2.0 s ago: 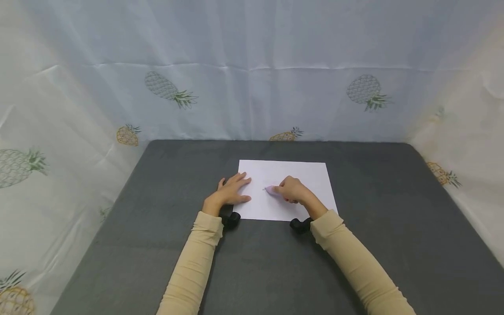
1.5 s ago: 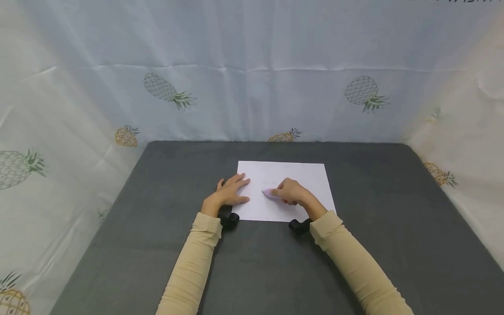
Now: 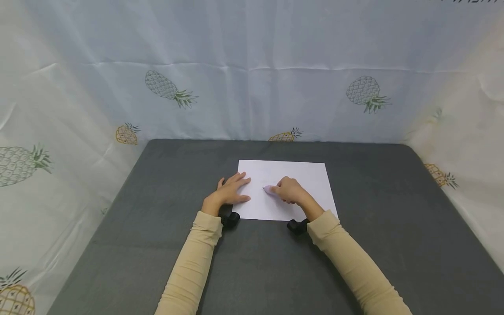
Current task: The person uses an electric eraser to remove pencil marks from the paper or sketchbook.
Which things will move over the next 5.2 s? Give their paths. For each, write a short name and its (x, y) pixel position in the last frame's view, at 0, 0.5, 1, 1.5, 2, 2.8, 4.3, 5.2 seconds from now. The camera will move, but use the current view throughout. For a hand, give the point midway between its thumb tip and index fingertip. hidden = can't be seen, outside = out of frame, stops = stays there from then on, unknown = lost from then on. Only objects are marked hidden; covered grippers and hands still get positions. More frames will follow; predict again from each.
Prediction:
lavender electric eraser: (275, 192) (273, 192) (277, 188) (277, 192) (279, 191) (281, 188) (285, 186) (330, 183)
right hand: (272, 195) (272, 197) (276, 193) (278, 196) (280, 195) (283, 193) (287, 190) (333, 188)

